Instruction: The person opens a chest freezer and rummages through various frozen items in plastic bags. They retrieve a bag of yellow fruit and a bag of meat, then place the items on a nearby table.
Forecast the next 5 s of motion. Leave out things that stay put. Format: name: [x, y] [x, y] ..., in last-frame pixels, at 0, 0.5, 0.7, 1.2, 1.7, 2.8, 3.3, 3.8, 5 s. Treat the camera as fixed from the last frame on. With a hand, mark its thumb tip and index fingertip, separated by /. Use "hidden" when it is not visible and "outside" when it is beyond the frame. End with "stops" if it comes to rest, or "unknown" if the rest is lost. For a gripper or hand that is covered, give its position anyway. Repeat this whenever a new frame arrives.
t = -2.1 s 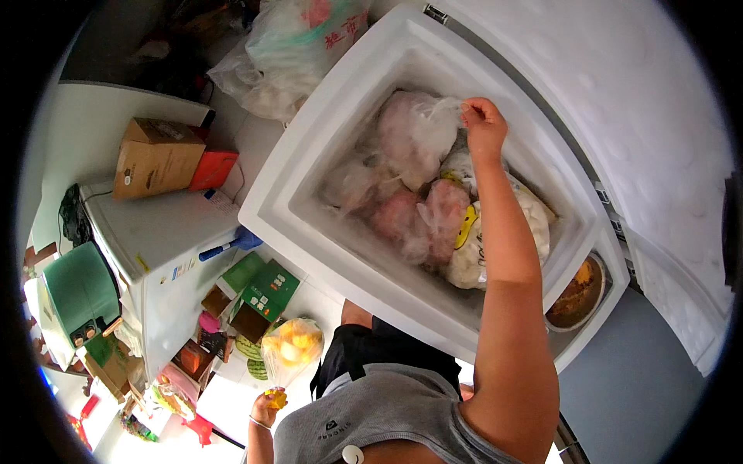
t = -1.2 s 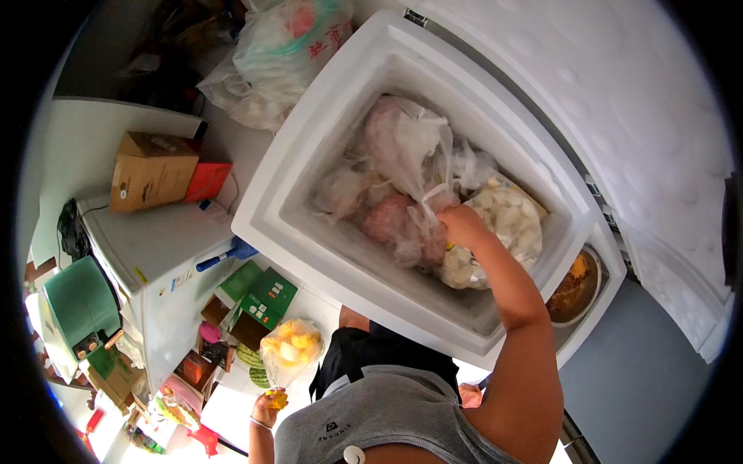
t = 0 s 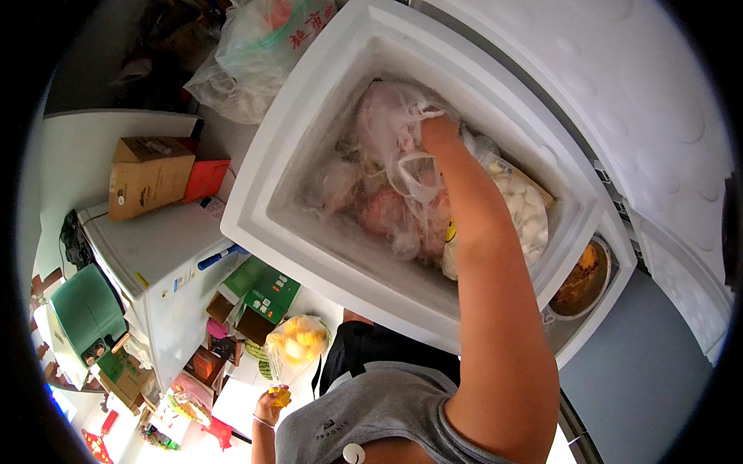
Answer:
white plastic carrier bag of meat: [397, 128] [405, 130] [410, 131] [405, 137] [399, 137] [398, 144] [400, 145] [401, 140] [397, 123]
right hand: [426, 137]/[428, 129] [455, 125]/[452, 115] [468, 127]/[460, 119] [427, 177]/[440, 166] [407, 194]/[395, 172] [421, 215]/[420, 206] [439, 191]/[444, 176] [441, 161]/[442, 150] [422, 81]/[424, 86]

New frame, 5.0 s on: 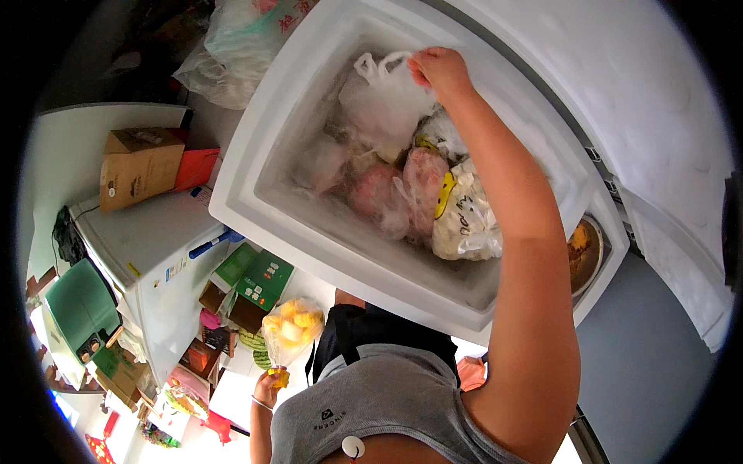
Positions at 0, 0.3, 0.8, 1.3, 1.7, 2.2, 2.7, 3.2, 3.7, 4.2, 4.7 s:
clear bag of yellow and white buns: [293, 325] [290, 324] [286, 319] [278, 327] [275, 329] [275, 332] [276, 331] [270, 327] [249, 326] [254, 324] [281, 385]
partly eaten yellow bun: [279, 377] [273, 377] [271, 367] [263, 371] [261, 374] [255, 375] [248, 375] [240, 376] [197, 404] [189, 417] outside
white plastic carrier bag of meat: [385, 102] [379, 106] [399, 91] stops
smiley-print bag of white dumplings: [471, 213] [471, 213] [491, 211] [491, 208] [495, 224] [425, 185] [374, 149] [378, 155] stops
clear bag of pink meat: [424, 189] [424, 189] [424, 189] [424, 189] [424, 189] [424, 189] [424, 189] [432, 193] [425, 187] [409, 182] [421, 198]
left hand: [276, 376]/[283, 369] [271, 375]/[278, 367] [268, 366]/[275, 360] [260, 367]/[268, 363] [258, 368]/[267, 364] [256, 368]/[265, 366] [252, 364]/[261, 362] [243, 370]/[251, 364] [190, 411]/[195, 381] [179, 431]/[186, 392] outside/[219, 453]
right hand: [409, 61]/[412, 65] [375, 79]/[376, 69] [476, 237]/[491, 235] [487, 225]/[489, 227] [515, 221]/[515, 222] [437, 172]/[433, 172] [332, 157]/[340, 156] [438, 232]/[436, 234] [437, 222]/[435, 216] [399, 211]/[420, 205] [423, 233]/[424, 231]

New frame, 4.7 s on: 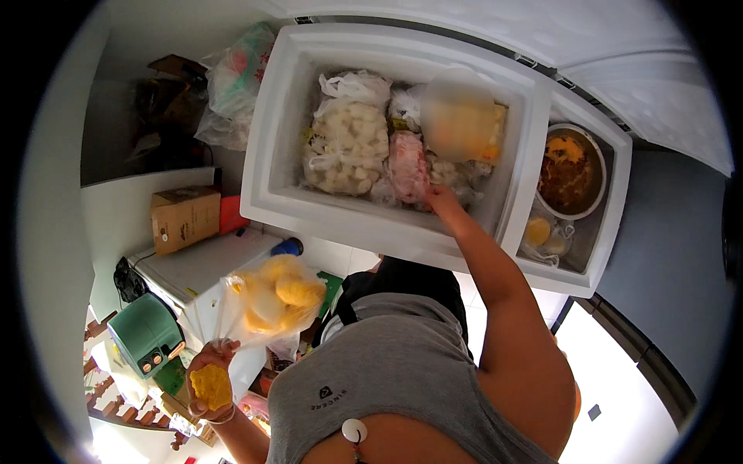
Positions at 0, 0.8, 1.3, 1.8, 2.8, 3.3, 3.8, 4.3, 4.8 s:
clear bag of yellow and white buns: [276, 297] [467, 262] [563, 339] [619, 317] [596, 344] [488, 367] [427, 372] [423, 363] [483, 377]
partly eaten yellow bun: [211, 386] [300, 371] outside [628, 372] [567, 438] outside [364, 447] [360, 445] outside
metal bowl of brown and orange food: [570, 172] [570, 172] [570, 172] [570, 172] [570, 172] [565, 168] [594, 178] [599, 183] [566, 166]
left hand: [205, 402]/[224, 365] [247, 408]/[340, 328] outside/[525, 422] [635, 388]/[636, 337] [567, 461]/[573, 403] outside/[420, 445] outside/[365, 428] [346, 463]/[363, 424] outside/[410, 443]
right hand: [421, 196]/[425, 196] [465, 241]/[466, 233] [452, 236]/[458, 222] [548, 309]/[548, 305] [564, 227]/[561, 222] [563, 192]/[558, 193] [602, 204]/[597, 201] [603, 209]/[600, 209] [567, 193]/[562, 193]

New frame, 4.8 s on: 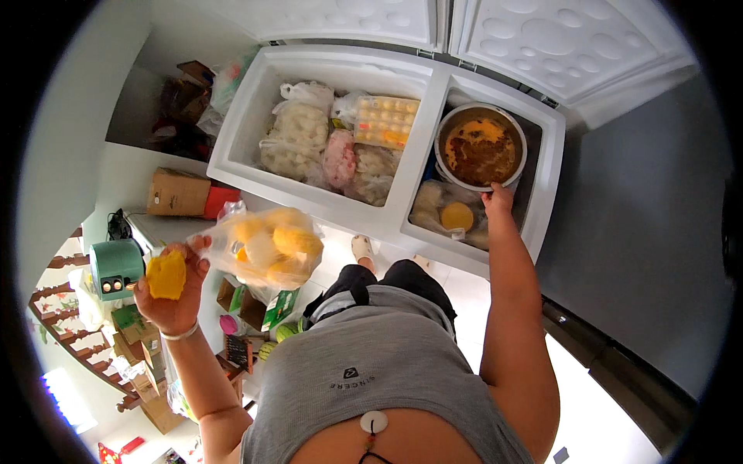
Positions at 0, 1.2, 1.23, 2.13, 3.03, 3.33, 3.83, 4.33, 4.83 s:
clear bag of yellow and white buns: [269, 246] [336, 148] [335, 151] [346, 158] stops
partly eaten yellow bun: [166, 275] [287, 150] [284, 153] [318, 297] [575, 378] [558, 384] [512, 388] [493, 392] [500, 389]
metal bowl of brown and orange food: [481, 146] [482, 169] stops
gray refrigerator door: hidden [595, 351] [593, 348] [577, 419] [607, 407] stops
white plastic freezer drawer: hidden hidden hidden hidden [602, 304] [602, 304] [600, 309] [601, 343] [599, 364]
left hand: [140, 283]/[180, 248] [289, 135]/[292, 143] [288, 137]/[291, 146] [309, 289]/[330, 289] [573, 378]/[580, 374] [571, 367]/[569, 378] [526, 373]/[526, 377] [509, 378]/[509, 377] [516, 375]/[516, 375]
right hand: [496, 181]/[492, 183] [532, 326]/[551, 311] [532, 328]/[551, 312] [508, 413]/[510, 407] [565, 460]/[570, 452] [550, 405]/[551, 401] [637, 316]/[638, 312] [600, 373]/[606, 364] [587, 400]/[589, 394]

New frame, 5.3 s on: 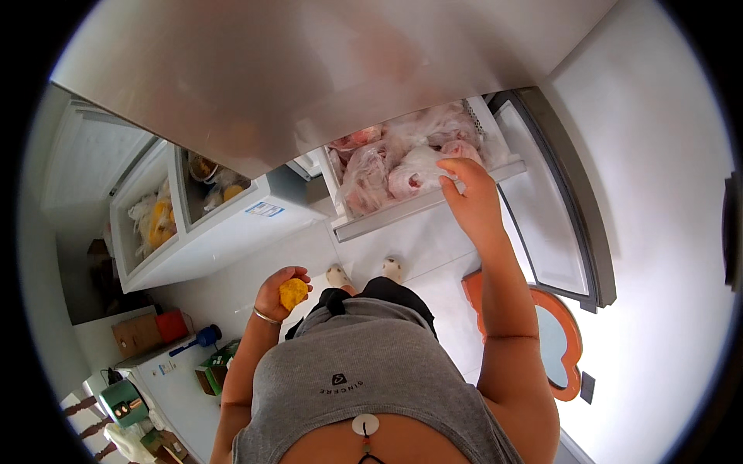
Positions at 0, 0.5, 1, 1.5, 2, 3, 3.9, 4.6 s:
partly eaten yellow bun: [294, 293] [291, 302] [293, 306] [298, 304] [296, 303] [298, 302] [300, 290] [285, 322]
knotted bag of frozen meat: [366, 179] [366, 179] [366, 181] [364, 181] [393, 168] [368, 182] [370, 188] [370, 188]
left hand: [290, 269]/[301, 272] [286, 280]/[298, 282] [287, 284]/[299, 286] [291, 281]/[302, 283] [290, 280]/[301, 283] [291, 280]/[301, 282] [302, 263]/[311, 268] [278, 300]/[289, 302]
right hand: [444, 181]/[445, 164] [396, 157]/[398, 143] [368, 154]/[376, 149] [367, 179]/[368, 146] [420, 180]/[416, 136] [369, 171]/[380, 146] [444, 177]/[446, 176] [464, 147]/[465, 144]

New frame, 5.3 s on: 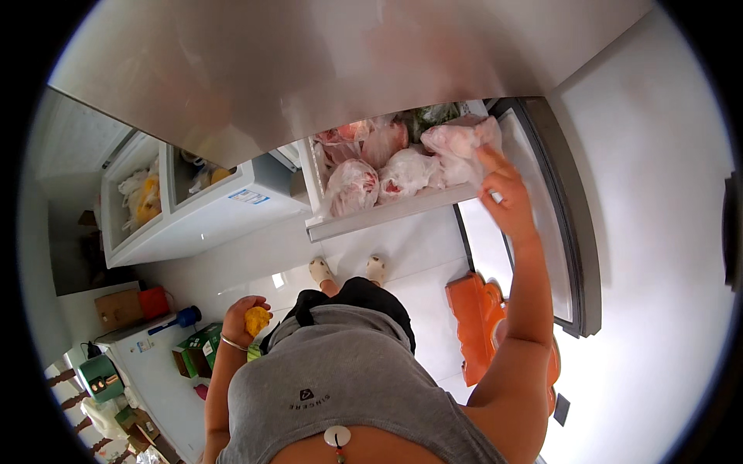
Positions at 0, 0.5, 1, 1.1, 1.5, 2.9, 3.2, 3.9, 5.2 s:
partly eaten yellow bun: [258, 320] [258, 315] [254, 312] [255, 311] [262, 311] [271, 291] [273, 297] [291, 287] [258, 310]
thin plastic bag of frozen meat: [462, 142] [456, 144] [428, 125] [423, 123] [438, 124] stops
small bag of red meat: [346, 133] [346, 133] [346, 133] [346, 133] [346, 133] [343, 135] [341, 137] [329, 137] [328, 143]
left hand: [251, 298]/[261, 301] [252, 294]/[263, 296] [250, 288]/[260, 293] [250, 286]/[261, 291] [259, 287]/[268, 292] [269, 267]/[277, 273] [273, 274]/[280, 279] [294, 263]/[301, 269] [250, 287]/[261, 289]
right hand: [486, 188]/[490, 189] [461, 203]/[466, 203] [437, 130]/[429, 116] [434, 118]/[424, 102] [450, 175]/[448, 163] [342, 85]/[362, 50] [348, 120]/[366, 94] [342, 132]/[331, 112] [381, 175]/[382, 171]

